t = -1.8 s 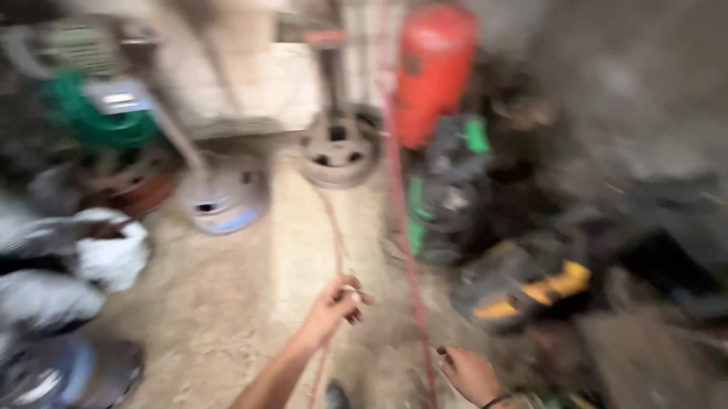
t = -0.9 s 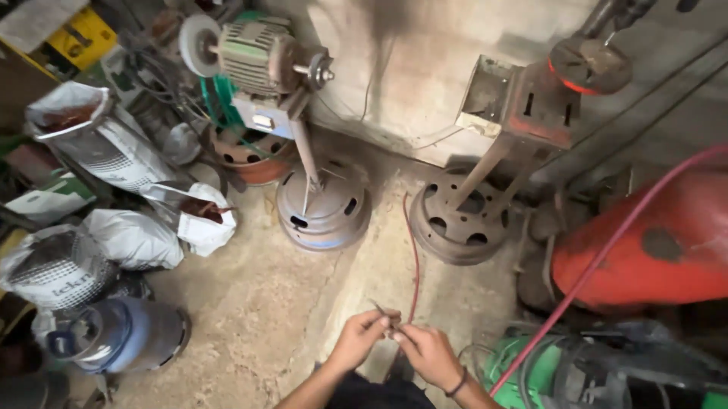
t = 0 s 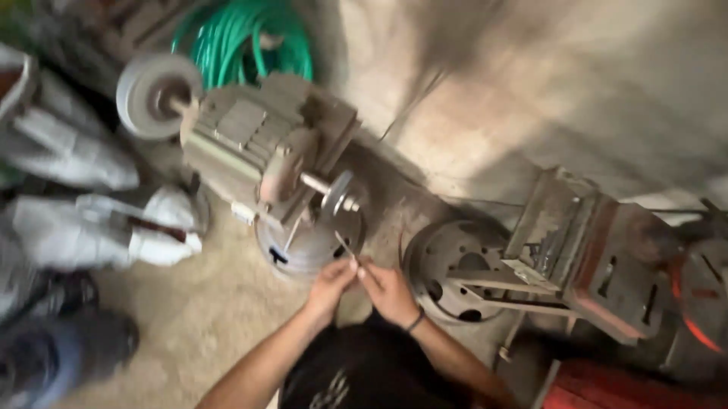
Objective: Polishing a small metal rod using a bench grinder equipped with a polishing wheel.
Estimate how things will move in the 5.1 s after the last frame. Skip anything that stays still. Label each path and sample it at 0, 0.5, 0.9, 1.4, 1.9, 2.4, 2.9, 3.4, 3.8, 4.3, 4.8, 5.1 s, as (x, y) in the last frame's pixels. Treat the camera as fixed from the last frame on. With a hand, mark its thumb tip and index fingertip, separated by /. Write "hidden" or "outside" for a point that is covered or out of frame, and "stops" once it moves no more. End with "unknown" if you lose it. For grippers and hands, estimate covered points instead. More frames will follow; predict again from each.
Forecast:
small thin metal rod: (349, 251) (348, 231) (335, 226) (343, 227) (342, 225) (334, 215) (348, 231) (345, 227) (332, 218) (340, 223) (348, 226) (337, 219)
left hand: (357, 268)/(365, 265) (356, 234)/(363, 236) (336, 224)/(345, 226) (344, 229)/(350, 233) (343, 226)/(348, 232) (304, 220)/(307, 215) (348, 237)/(350, 233) (345, 228)/(345, 230) (328, 217)/(330, 220) (334, 223)/(334, 228) (342, 226)/(344, 232) (330, 218)/(326, 227)
right hand: (361, 276)/(359, 283) (361, 243)/(356, 251) (341, 229)/(334, 231) (349, 233)/(341, 233) (349, 235)/(340, 231) (360, 222)/(356, 221) (368, 239)/(363, 244) (365, 234)/(361, 240) (347, 224)/(342, 224) (353, 230)/(349, 227) (361, 235)/(357, 230) (347, 226)/(342, 220)

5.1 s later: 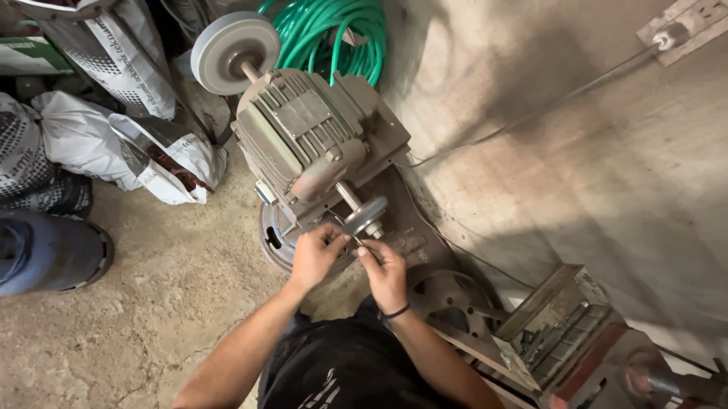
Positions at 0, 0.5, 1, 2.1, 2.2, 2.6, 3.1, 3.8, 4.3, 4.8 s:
small thin metal rod: (355, 239) (349, 236) (363, 254) (343, 253) (336, 247) (351, 278) (336, 260) (356, 250) (358, 248) (348, 235)
left hand: (348, 236)/(341, 241) (345, 234)/(341, 237) (358, 251)/(358, 253) (335, 243)/(328, 238) (321, 246)/(310, 242) (348, 289)/(347, 287) (320, 243)/(324, 244) (342, 253)/(340, 238) (346, 257)/(340, 231) (338, 249)/(333, 222)
right hand: (361, 250)/(359, 241) (355, 248)/(355, 240) (368, 266)/(368, 258) (355, 268)/(353, 263) (360, 270)/(360, 264) (351, 267)/(345, 272) (345, 276)/(353, 288) (368, 268)/(367, 276) (372, 267)/(368, 266) (364, 252)/(358, 251)

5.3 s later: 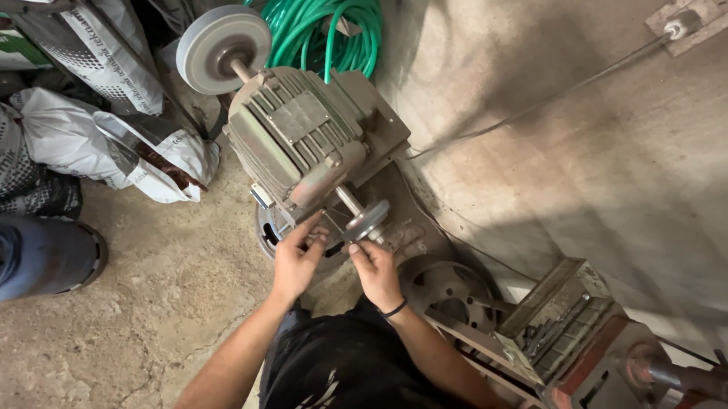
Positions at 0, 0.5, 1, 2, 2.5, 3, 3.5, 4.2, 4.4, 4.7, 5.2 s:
small thin metal rod: (339, 228) (344, 240) (352, 247) (356, 248) (359, 253) (340, 236) (343, 241) (357, 250) (347, 245) (332, 233) (351, 246)
left hand: (323, 239)/(321, 214) (321, 224)/(322, 217) (326, 233)/(323, 232) (328, 237)/(329, 235) (335, 242)/(336, 240) (314, 221)/(316, 215) (318, 223)/(319, 219) (332, 240)/(331, 235) (322, 231)/(320, 227) (305, 222)/(305, 217) (325, 234)/(324, 231)
right hand: (353, 245)/(344, 247) (351, 257)/(346, 251) (372, 267)/(371, 262) (381, 265)/(370, 274) (386, 273)/(374, 285) (364, 256)/(351, 265) (366, 259)/(357, 277) (384, 270)/(370, 289) (373, 261)/(360, 281) (362, 249)/(350, 267) (375, 263)/(365, 273)

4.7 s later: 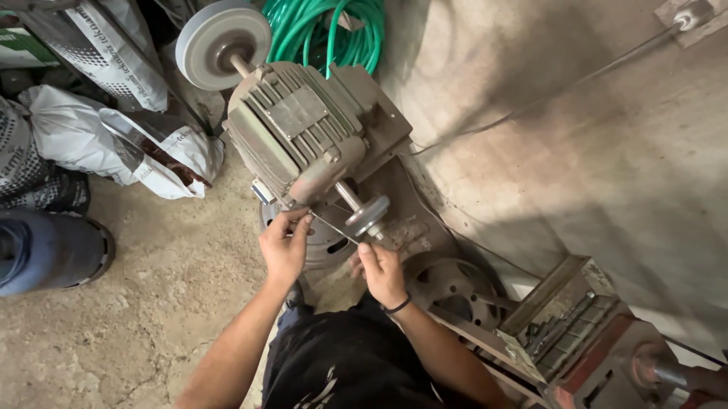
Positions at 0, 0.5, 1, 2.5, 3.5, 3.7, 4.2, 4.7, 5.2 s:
small thin metal rod: (334, 227) (353, 241) (361, 251) (363, 254) (359, 261) (366, 257) (360, 260) stops
left hand: (307, 216)/(307, 211) (327, 228)/(326, 225) (336, 233)/(335, 232) (341, 246)/(343, 240) (365, 253)/(355, 265) (371, 254)/(358, 267) (357, 255)/(362, 247) (363, 253)/(363, 254) (360, 248)/(356, 253)
right hand: (364, 244)/(352, 262) (377, 258)/(367, 267) (378, 270)/(371, 264) (384, 268)/(385, 293) (374, 283)/(376, 305) (378, 286)/(373, 307) (377, 282)/(366, 287) (379, 282)/(366, 292) (376, 278)/(368, 296)

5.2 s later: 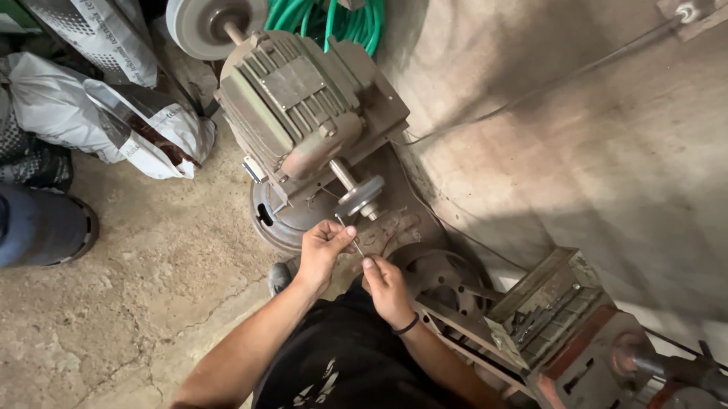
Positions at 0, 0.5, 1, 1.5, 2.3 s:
left hand: (352, 229)/(348, 235) (355, 229)/(347, 237) (346, 229)/(359, 224) (358, 229)/(352, 241) (355, 225)/(348, 241)
right hand: (367, 260)/(358, 277) (363, 255)/(365, 288) (364, 262)/(359, 273) (359, 263)/(347, 271) (341, 259)/(338, 271)

